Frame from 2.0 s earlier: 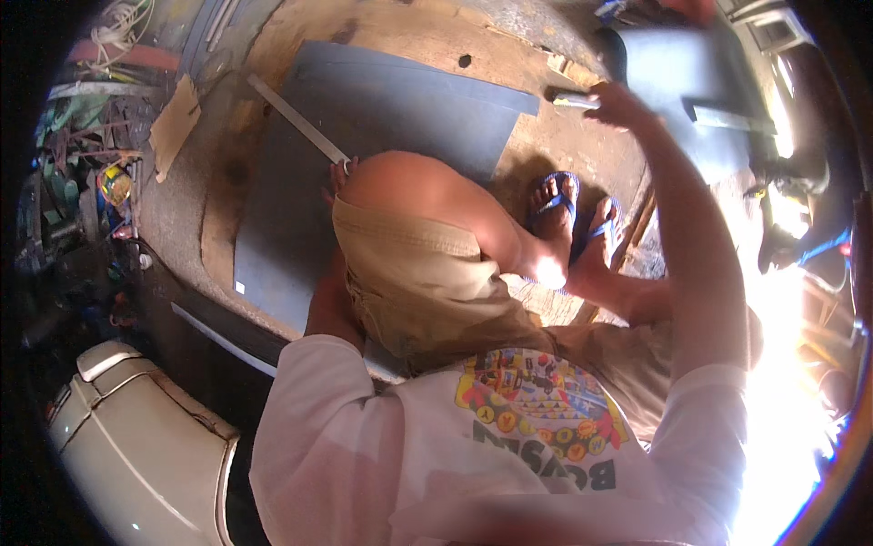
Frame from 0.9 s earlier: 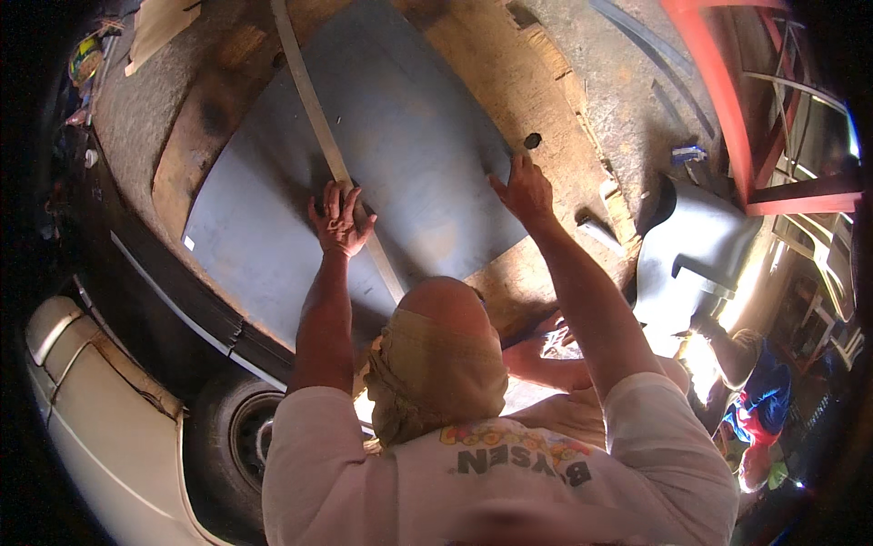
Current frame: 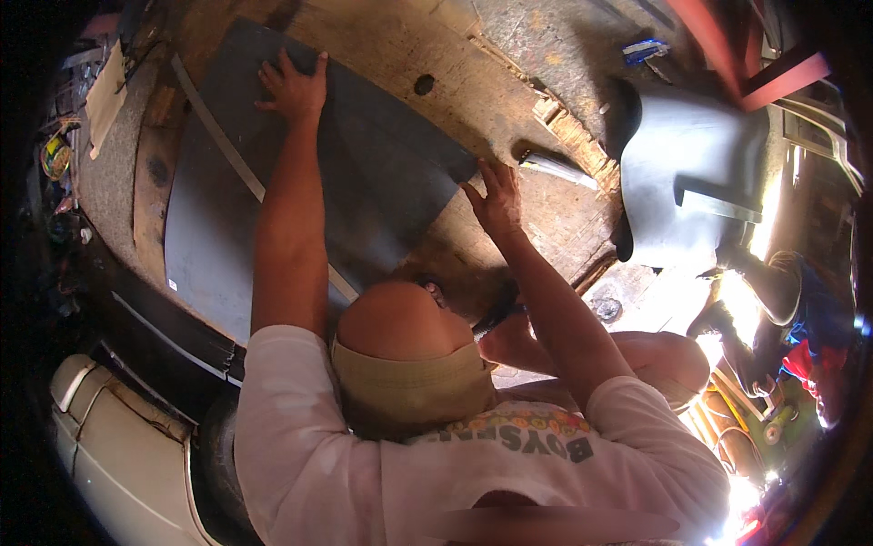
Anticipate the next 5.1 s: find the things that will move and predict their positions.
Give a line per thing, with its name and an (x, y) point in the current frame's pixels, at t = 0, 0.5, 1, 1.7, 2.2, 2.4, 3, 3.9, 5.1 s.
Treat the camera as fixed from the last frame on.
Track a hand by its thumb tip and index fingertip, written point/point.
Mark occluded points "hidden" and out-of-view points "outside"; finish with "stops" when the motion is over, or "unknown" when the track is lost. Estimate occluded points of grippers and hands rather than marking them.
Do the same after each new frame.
long gray rubber strip: (375, 98) (365, 100) (359, 104) (393, 96) (367, 95) (364, 96) (381, 103) (390, 89) (385, 99)
left hand: (325, 55)/(279, 50) (322, 55)/(278, 54) (320, 57)/(278, 56) (330, 41)/(285, 40) (324, 49)/(279, 49) (321, 51)/(276, 51) (341, 54)/(298, 52) (320, 39)/(272, 41) (339, 49)/(294, 47)
right hand: (462, 186)/(480, 158) (474, 196)/(490, 170) (471, 199)/(489, 172) (477, 178)/(493, 153) (477, 191)/(493, 164) (477, 190)/(493, 164) (488, 202)/(505, 176) (476, 175)/(490, 149) (487, 194)/(504, 172)

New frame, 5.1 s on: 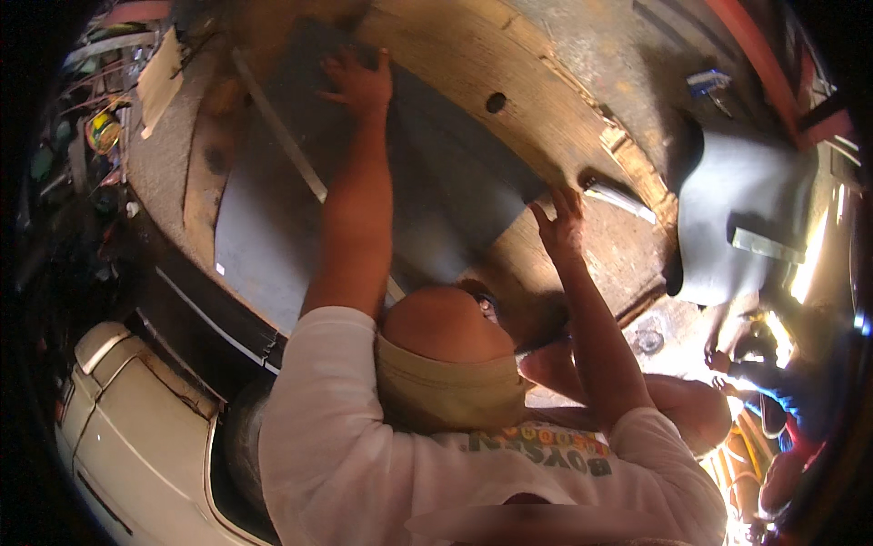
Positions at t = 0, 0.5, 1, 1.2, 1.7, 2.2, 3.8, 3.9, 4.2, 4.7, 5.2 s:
long gray rubber strip: (432, 105) (426, 103) (428, 99) (429, 100) (430, 131) stops
small white chalk piece: hidden hidden hidden hidden hidden hidden (485, 168) (486, 170) (485, 167) (511, 163) outside
right hand: (532, 205)/(550, 184) (520, 192)/(534, 168) (526, 198)/(543, 174) (527, 200)/(548, 176) (614, 169)/(617, 157) (639, 130)/(645, 131) (481, 189)/(480, 181) (482, 191)/(481, 182) (483, 187)/(482, 181) (498, 171)/(499, 167) outside

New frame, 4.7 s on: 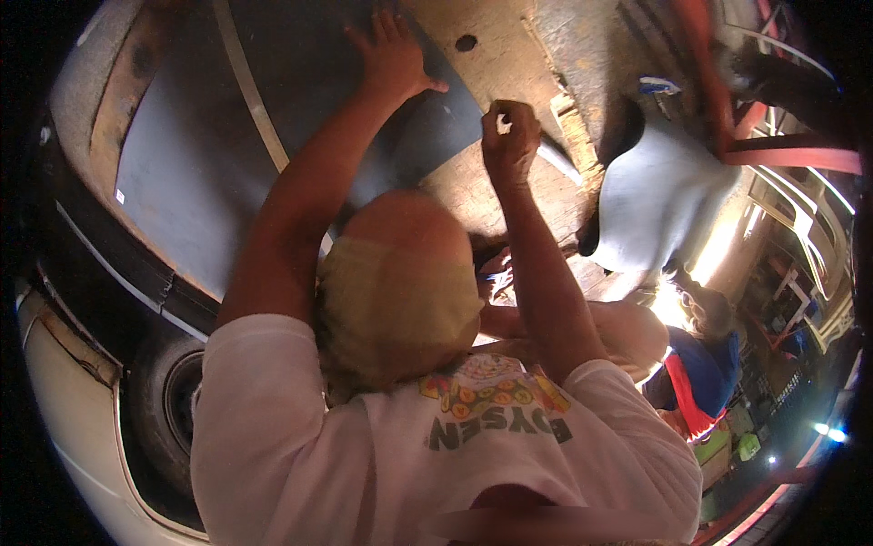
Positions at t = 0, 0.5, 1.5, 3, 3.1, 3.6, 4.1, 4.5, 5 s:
long steel ruler: (263, 126) (263, 126) (263, 126) (263, 126) (263, 126) (256, 118) (269, 112) outside (305, 40)
long gray rubber strip: (431, 59) (431, 59) (431, 59) (345, 20) (376, 50) outside outside stops
small white chalk piece: (490, 109) outside outside outside stops
left hand: (444, 83)/(404, 13) (426, 40)/outside (385, 35)/outside (376, 25)/outside (363, 27)/outside (260, 97)/(239, 109) (265, 95)/(260, 106) outside outside
right hand: (494, 109)/(500, 105) outside outside (386, 23)/outside (394, 60)/(420, 24) outside (405, 180)/(415, 148) (355, 189)/(370, 117) (492, 205)/(503, 173)

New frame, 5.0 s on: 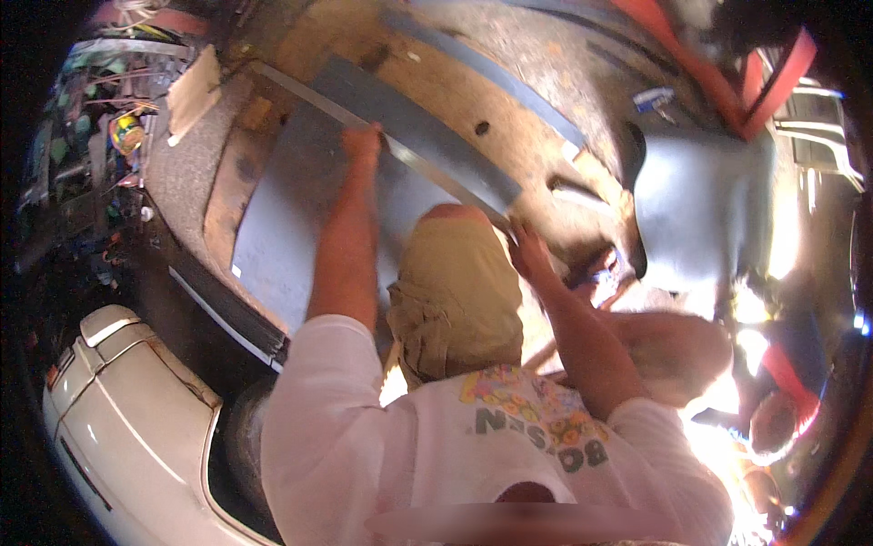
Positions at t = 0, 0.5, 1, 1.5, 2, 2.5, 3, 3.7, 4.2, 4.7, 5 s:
long steel ruler: (396, 147) (431, 130) (451, 118) (477, 131) (448, 121) (442, 120) (444, 121) (480, 128) (483, 129) (462, 121) (455, 120)
left hand: (403, 119)/(387, 121) (419, 103)/(382, 93) (415, 91)/(387, 80) (417, 85)/(390, 75) (412, 91)/(385, 81) (410, 90)/(383, 80) (412, 90)/(384, 80) (421, 82)/(392, 72) (424, 82)/(395, 72) (418, 88)/(388, 78) (417, 88)/(387, 78)
right hand: (526, 242)/(530, 218) (541, 237)/(551, 216) (538, 222)/(546, 208) (533, 212)/(542, 198) (528, 219)/(539, 204) (528, 215)/(538, 202) (529, 216)/(539, 202) (530, 208)/(541, 195) (533, 205)/(543, 192) (535, 211)/(544, 199) (535, 214)/(544, 201)

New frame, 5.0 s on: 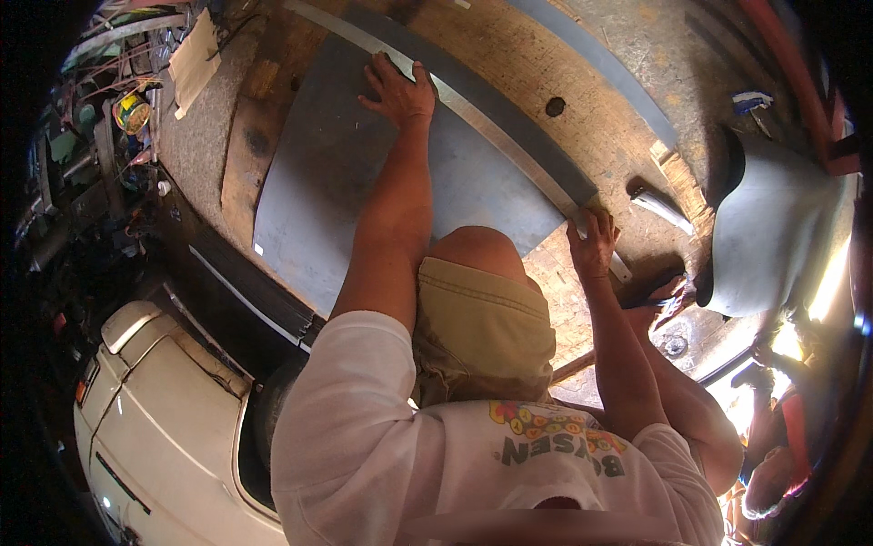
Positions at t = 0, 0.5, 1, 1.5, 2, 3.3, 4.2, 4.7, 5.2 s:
long steel ruler: (475, 119) (492, 125) (495, 122) (487, 118) (487, 123) (487, 122) (481, 118) (488, 120) (495, 120)

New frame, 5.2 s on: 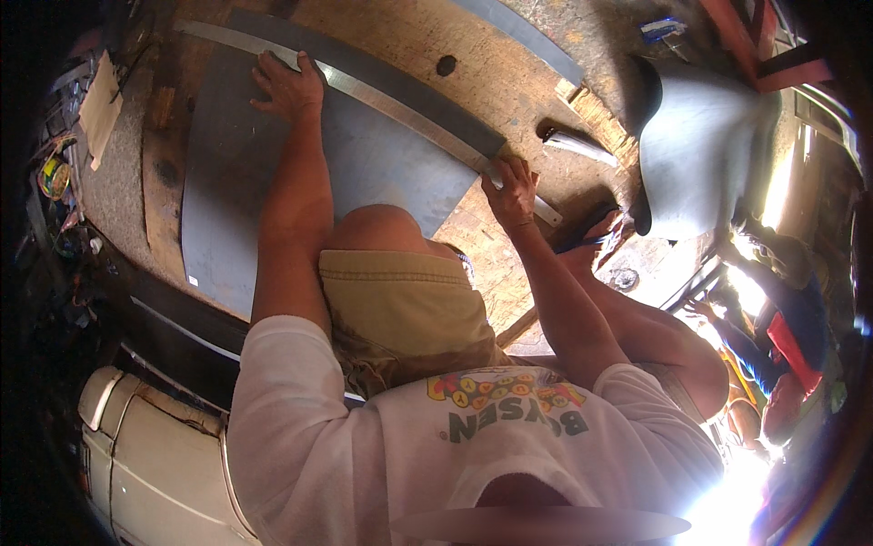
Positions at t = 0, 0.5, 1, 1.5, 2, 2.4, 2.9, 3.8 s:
long steel ruler: (381, 101) (370, 105) (372, 106) (364, 109) (366, 127) stops
utility knife: (581, 146) (581, 146) (581, 146) (581, 146) (501, 182) (651, 103) (406, 143) (313, 181)
left hand: (305, 54)/(266, 54) (300, 62)/(262, 61) (299, 59)/(261, 58) (294, 65)/(256, 67) (289, 100)/(244, 102) (285, 153)/(256, 132) (361, 130)/(297, 99) (353, 128)/(288, 94)
right hand: (486, 177)/(493, 161) (486, 190)/(495, 172) (480, 182)/(489, 165) (489, 181)/(498, 159) (539, 162)/(530, 142) (576, 54)/(581, 43) (453, 84)/(441, 77) (401, 121)/(407, 113)

